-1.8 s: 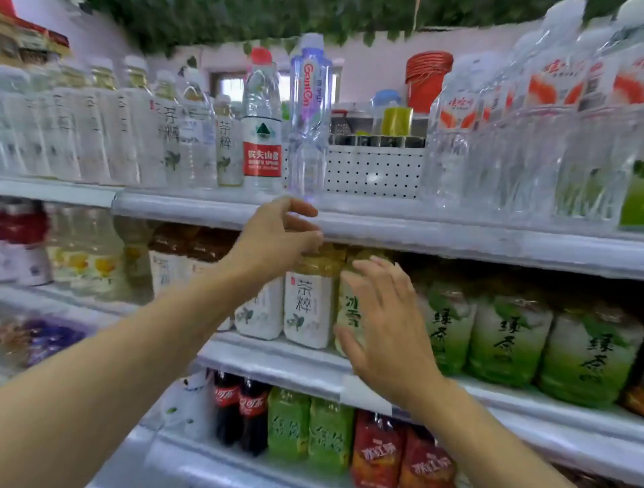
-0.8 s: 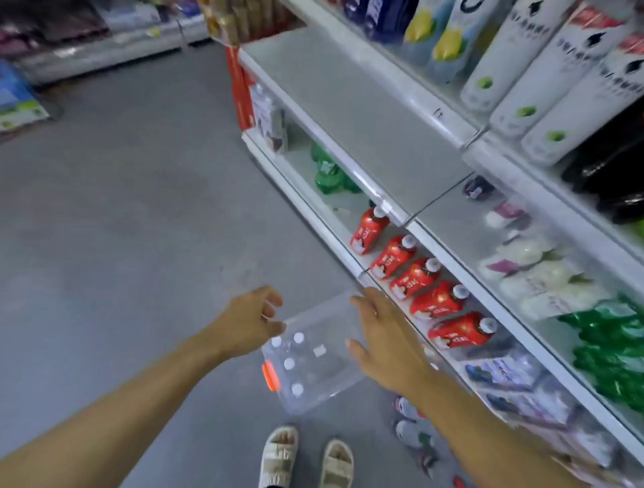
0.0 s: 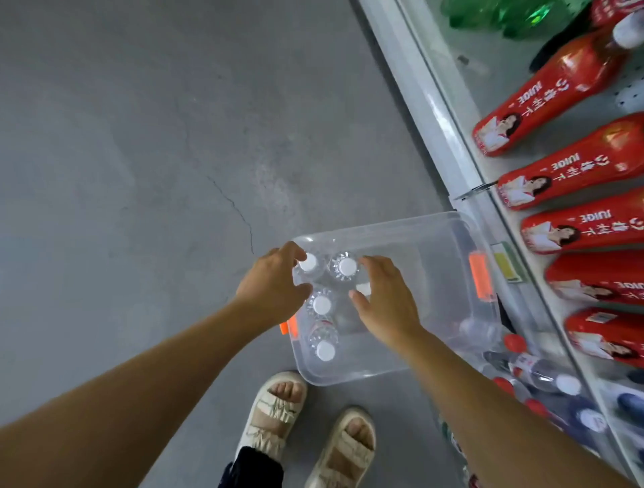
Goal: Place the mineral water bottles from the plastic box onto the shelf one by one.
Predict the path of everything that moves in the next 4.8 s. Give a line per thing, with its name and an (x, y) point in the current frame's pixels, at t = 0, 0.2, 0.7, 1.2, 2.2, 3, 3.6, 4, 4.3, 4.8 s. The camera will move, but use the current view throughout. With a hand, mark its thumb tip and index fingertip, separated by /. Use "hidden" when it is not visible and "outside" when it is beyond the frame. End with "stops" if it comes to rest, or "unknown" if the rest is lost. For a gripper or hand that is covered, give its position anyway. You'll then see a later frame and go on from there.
clear water bottle with red-white label: (344, 268) (344, 268) (376, 263) outside hidden hidden hidden hidden hidden hidden
left hand: (308, 281)/(303, 253) (311, 274)/(307, 245) (335, 266)/(332, 237) (594, 299)/(576, 196) unknown
right hand: (351, 284)/(359, 255) (343, 277)/(354, 250) (385, 253)/(396, 247) outside unknown

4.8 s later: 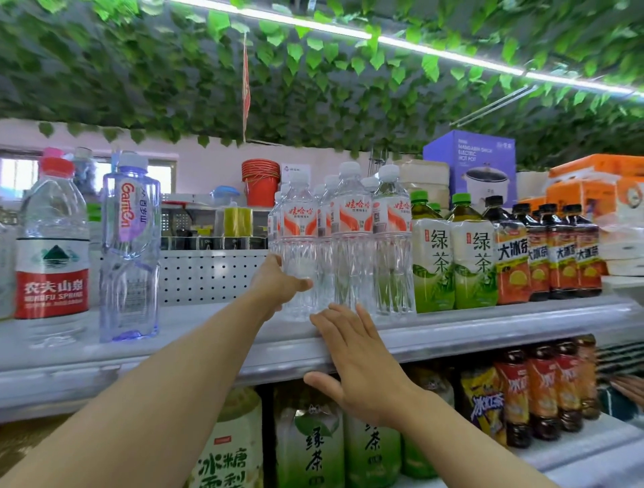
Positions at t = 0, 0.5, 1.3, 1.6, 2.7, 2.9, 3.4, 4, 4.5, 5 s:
left hand: (313, 279)/(285, 260) (310, 278)/(284, 261) (212, 297)/(188, 269) outside unknown
right hand: (302, 371)/(306, 311) (302, 372)/(306, 313) (253, 398)/(266, 330) outside/(106, 480) unknown

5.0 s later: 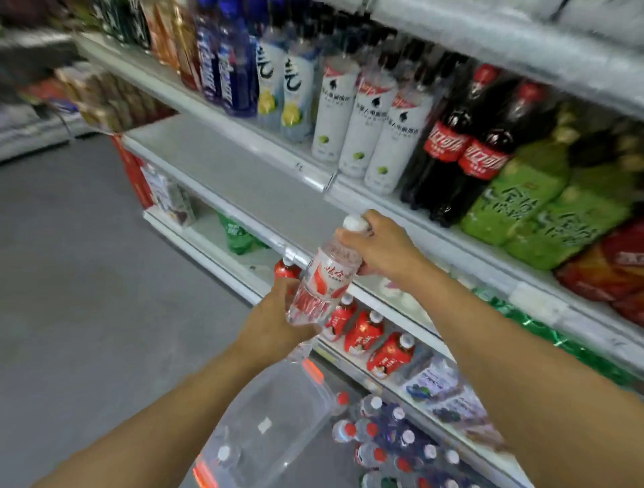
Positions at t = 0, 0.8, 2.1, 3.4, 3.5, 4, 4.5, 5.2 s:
clear water bottle with red-white label: (327, 277) outside hidden hidden hidden hidden hidden hidden
left hand: (322, 329)/(303, 286) outside unknown

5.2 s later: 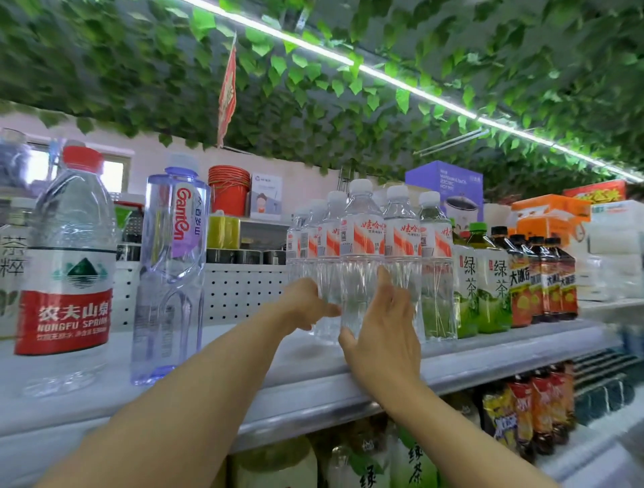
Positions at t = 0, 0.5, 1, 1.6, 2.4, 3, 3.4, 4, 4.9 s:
left hand: (341, 308)/(332, 299) (315, 308)/(308, 295) (307, 310)/(300, 296) (297, 297)/(296, 282) (287, 296)/(281, 283) (293, 321)/(276, 294) (216, 474)/(189, 424) unknown
right hand: (339, 321)/(381, 259) (336, 315)/(386, 259) (336, 316)/(385, 259) (336, 317)/(387, 259) (337, 317)/(387, 261) (348, 352)/(382, 297) outside/(318, 419) unknown

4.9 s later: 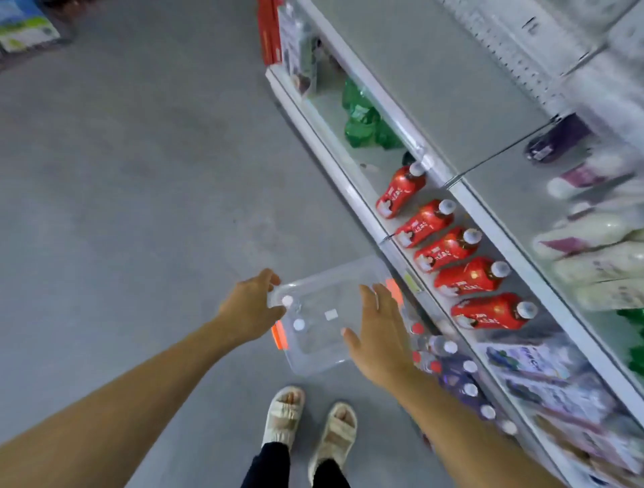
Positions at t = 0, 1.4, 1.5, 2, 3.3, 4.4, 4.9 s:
clear water bottle with red-white label: (299, 324) (310, 317) (319, 313) (385, 279) hidden hidden hidden
left hand: (283, 308)/(276, 283) (287, 322)/(282, 306) (293, 319)/(289, 303) (351, 295)/(345, 263) unknown
right hand: (343, 323)/(362, 281) (309, 322)/(317, 307) (319, 316)/(329, 304) (395, 269)/(401, 259) unknown

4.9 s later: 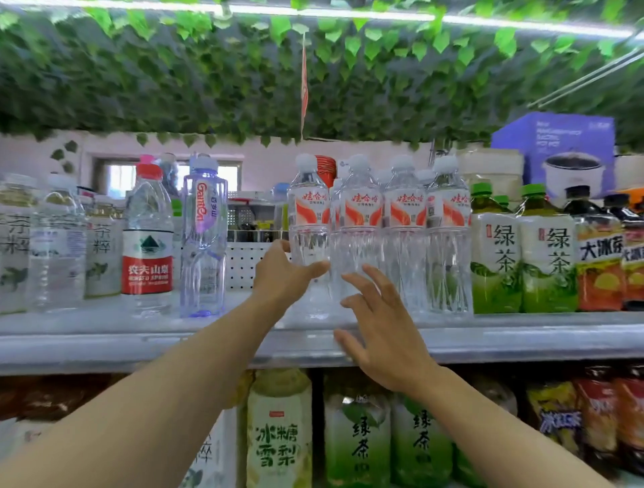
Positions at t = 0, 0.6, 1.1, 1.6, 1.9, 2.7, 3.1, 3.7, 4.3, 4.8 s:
left hand: (331, 259)/(302, 248) (337, 286)/(309, 258) (334, 286)/(312, 260) (307, 296)/(277, 263) (192, 362)/(177, 334) unknown
right hand: (334, 328)/(342, 310) (334, 327)/(346, 314) (335, 328)/(344, 313) (331, 348)/(340, 319) (250, 433)/(254, 385) unknown

